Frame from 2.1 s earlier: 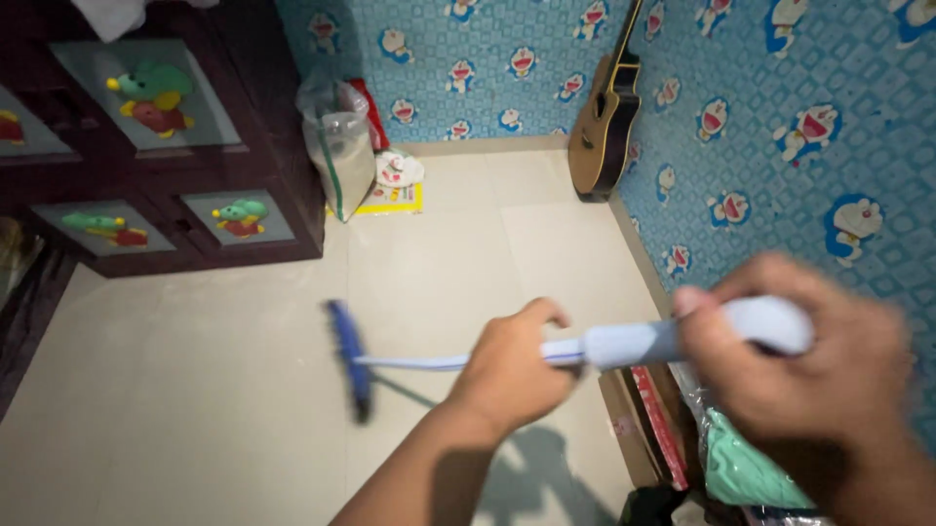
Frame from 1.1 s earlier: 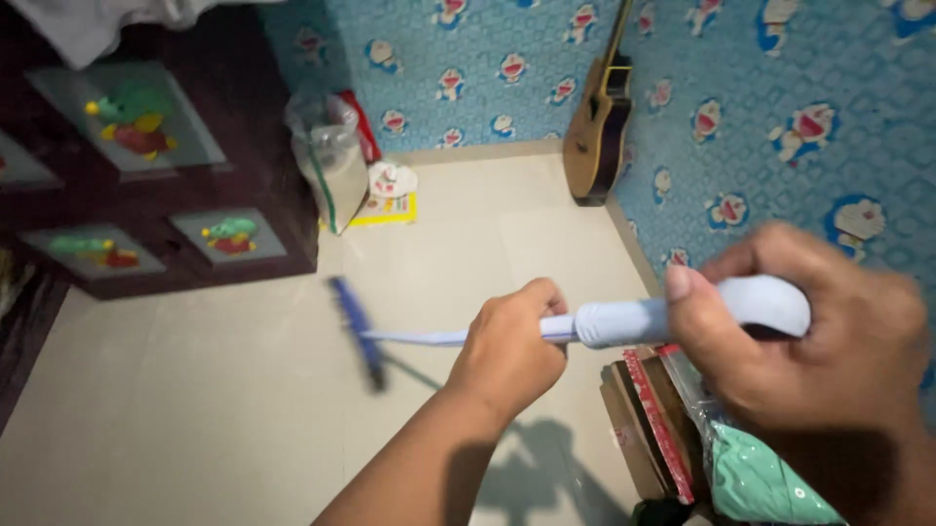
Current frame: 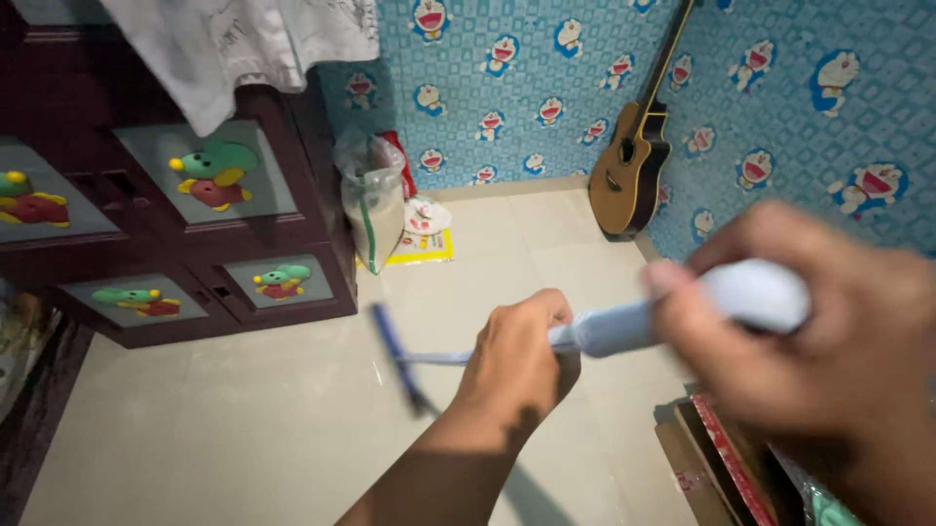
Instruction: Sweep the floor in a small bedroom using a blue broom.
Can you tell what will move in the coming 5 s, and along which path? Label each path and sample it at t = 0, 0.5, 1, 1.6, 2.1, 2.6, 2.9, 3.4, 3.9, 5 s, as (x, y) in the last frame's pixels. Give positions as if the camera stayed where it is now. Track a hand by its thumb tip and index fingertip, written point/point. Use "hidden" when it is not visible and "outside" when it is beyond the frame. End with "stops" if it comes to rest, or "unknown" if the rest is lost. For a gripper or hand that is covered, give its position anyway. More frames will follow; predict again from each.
blue broom: (459, 358) (282, 459) (338, 380) (260, 454) (495, 370) (493, 392) (648, 326) (606, 393) (700, 346) (666, 363)
left hand: (556, 348)/(555, 333) (376, 439)/(384, 434) (459, 338)/(461, 331) (371, 416)/(379, 399) (580, 352)/(585, 354) (568, 383)/(573, 379) (729, 306)/(742, 295) (667, 389)/(669, 388) (783, 325)/(787, 310) (743, 364)/(734, 363)
right hand: (651, 280)/(693, 294) (433, 421)/(458, 426) (466, 284)/(507, 283) (434, 380)/(455, 384) (579, 346)/(631, 344) (701, 358)/(709, 356) (861, 211)/(893, 229) (777, 364)/(800, 377) outside (789, 350)/(837, 342)

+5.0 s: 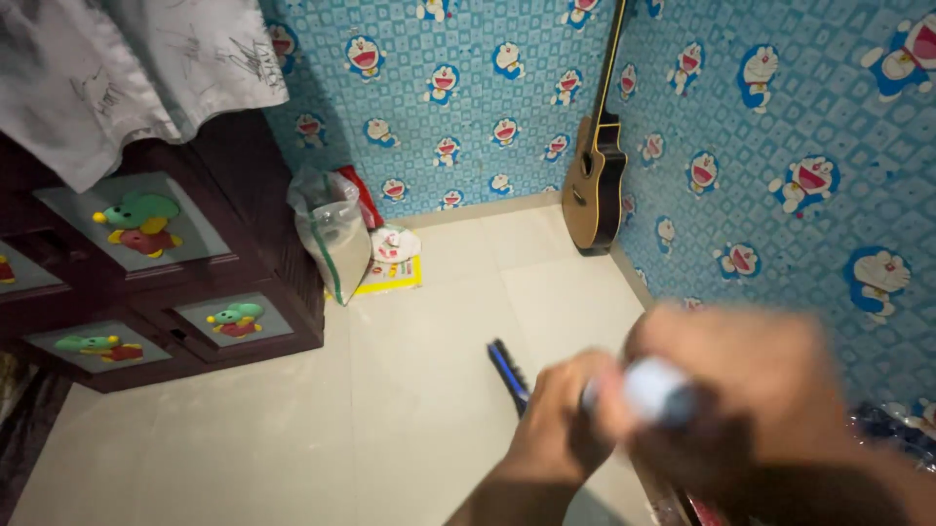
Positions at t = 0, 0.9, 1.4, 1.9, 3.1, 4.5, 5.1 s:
blue broom: (524, 396) (300, 470) outside outside outside outside outside
left hand: (618, 390)/(612, 389) (420, 435)/(425, 432) outside outside outside outside/(645, 510) outside
right hand: (612, 381)/(658, 369) (376, 448)/(425, 448) outside outside outside (841, 487)/(857, 492) outside

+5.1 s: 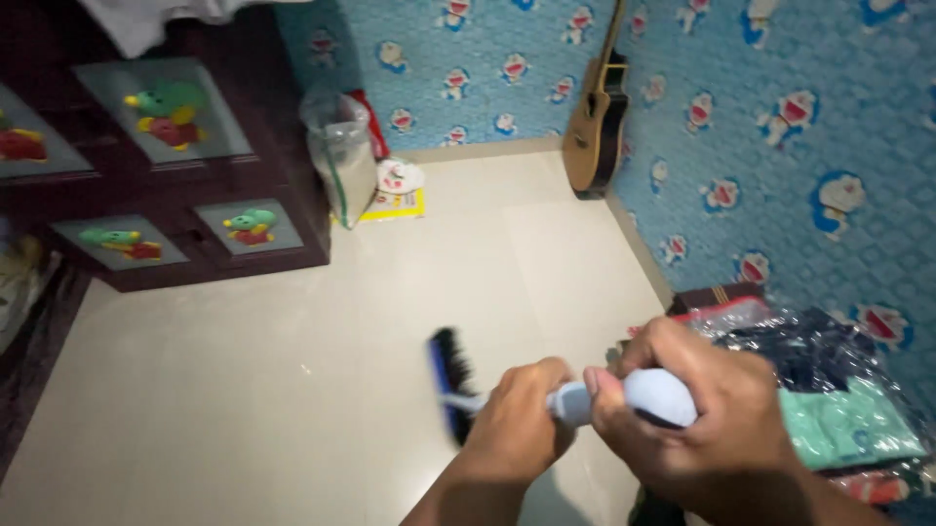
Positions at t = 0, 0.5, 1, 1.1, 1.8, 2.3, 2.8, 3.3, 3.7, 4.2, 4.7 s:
blue broom: (474, 403) (352, 394) outside outside outside outside outside outside outside outside outside
left hand: (567, 399)/(569, 390) (475, 358)/(485, 346) (337, 497)/(351, 478) (305, 502)/(328, 484) (272, 507)/(269, 510) (207, 450)/(218, 428) outside/(195, 518) (204, 436)/(210, 416) outside/(169, 522) outside/(9, 416) outside
right hand: (582, 389)/(620, 390) (589, 281)/(613, 292) (321, 484)/(357, 489) (324, 488)/(358, 487) (212, 517)/(251, 511) (167, 370)/(216, 376) outside (42, 445)/(92, 423) outside outside outside

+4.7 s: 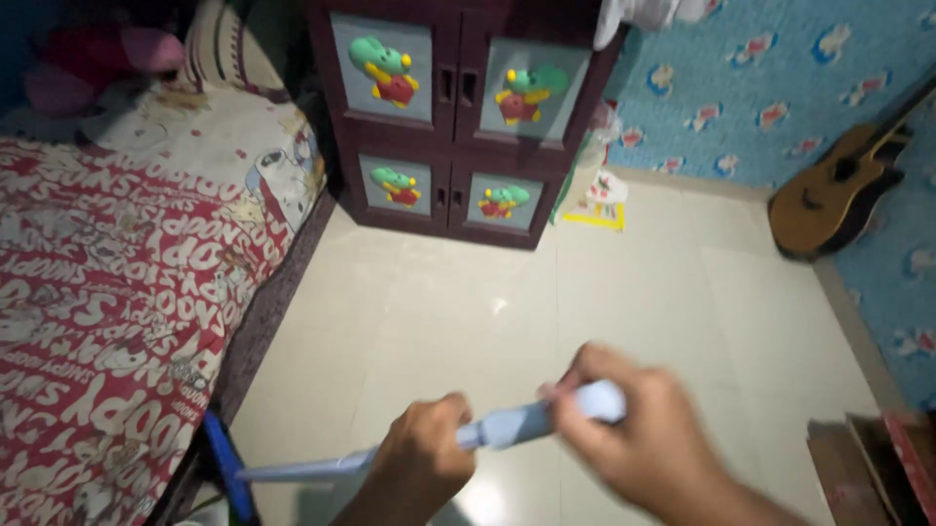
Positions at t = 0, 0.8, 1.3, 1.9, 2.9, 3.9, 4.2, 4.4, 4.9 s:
blue broom: (357, 462) (466, 378) (648, 276) (592, 310) (608, 279) (506, 226) (433, 252) (476, 240) (679, 227)
left hand: (453, 435)/(464, 424) (526, 378)/(530, 375) (729, 249)/(737, 243) (641, 323)/(641, 317) (658, 303)/(665, 285) (578, 249)/(577, 250) (489, 271)/(507, 256) (546, 248)/(560, 237) (728, 273)/(722, 273)
right hand: (550, 391)/(572, 395) (620, 347)/(639, 349) (904, 135)/(934, 157) (732, 288)/(753, 294) (737, 247)/(762, 260) (600, 193)/(626, 199) (560, 246)/(574, 253) (650, 199)/(663, 215) (734, 219)/(772, 223)

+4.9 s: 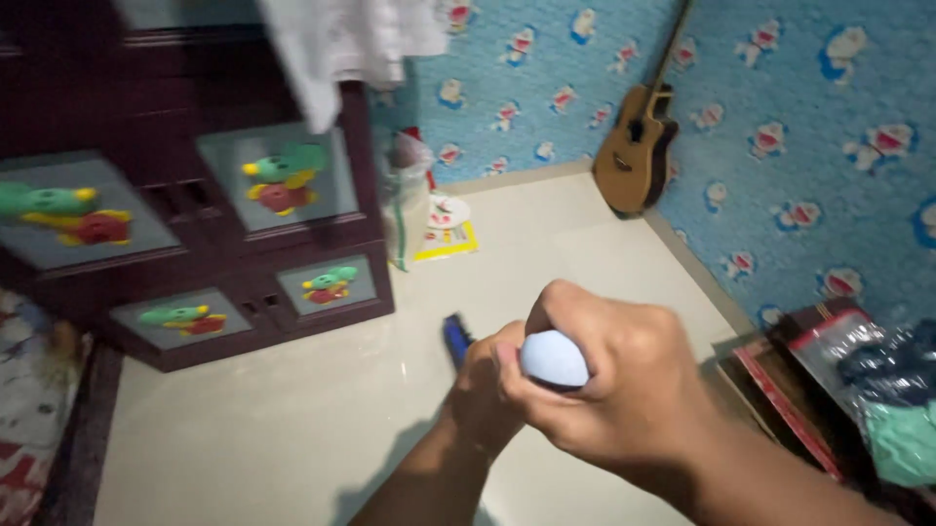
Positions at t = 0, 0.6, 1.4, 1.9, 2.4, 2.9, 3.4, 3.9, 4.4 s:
blue broom: (468, 345) (585, 334) (520, 396) (611, 308) (464, 402) (674, 268) (695, 280) (711, 255) (693, 264)
left hand: (554, 355)/(549, 353) (653, 311)/(659, 299) (586, 377)/(583, 356) (678, 296)/(672, 279) (531, 392)/(524, 372) (735, 248)/(735, 225) (746, 277)/(740, 278) (780, 244)/(780, 237) (735, 273)/(731, 268)
right hand: (504, 352)/(547, 346) (808, 229)/(821, 245) (684, 332)/(698, 341) (734, 272)/(767, 265) (589, 375)/(613, 368) (910, 135)/(928, 149) (787, 240)/(819, 241) outside (819, 230)/(836, 238)

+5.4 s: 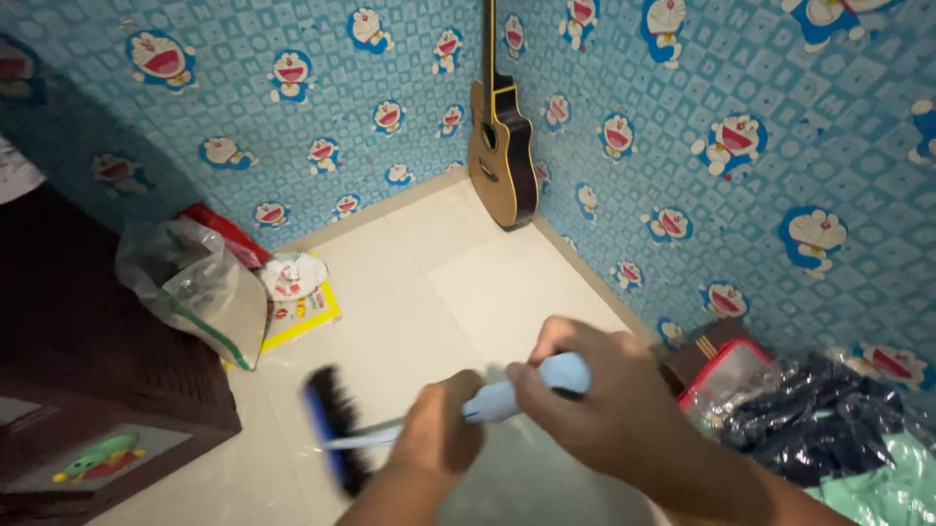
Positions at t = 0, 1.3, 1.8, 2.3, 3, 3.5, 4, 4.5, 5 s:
blue broom: (388, 435) (481, 272) (457, 309) (538, 178) (508, 213) (477, 312) (418, 354) (403, 473) (463, 428)
left hand: (473, 404)/(490, 390) (587, 245)/(598, 236) (536, 306)/(543, 297) (625, 148)/(636, 145) (576, 186)/(586, 179) (554, 280)/(565, 277) (522, 299)/(526, 290) (504, 432)/(498, 423) (581, 338)/(582, 329)
right hand: (515, 369)/(541, 374) (722, 153)/(753, 169) (601, 255)/(620, 257) (694, 52)/(721, 58) (713, 59)/(713, 70) (590, 204)/(618, 205) (648, 187)/(669, 200) (534, 427)/(569, 421) (720, 219)/(745, 235)

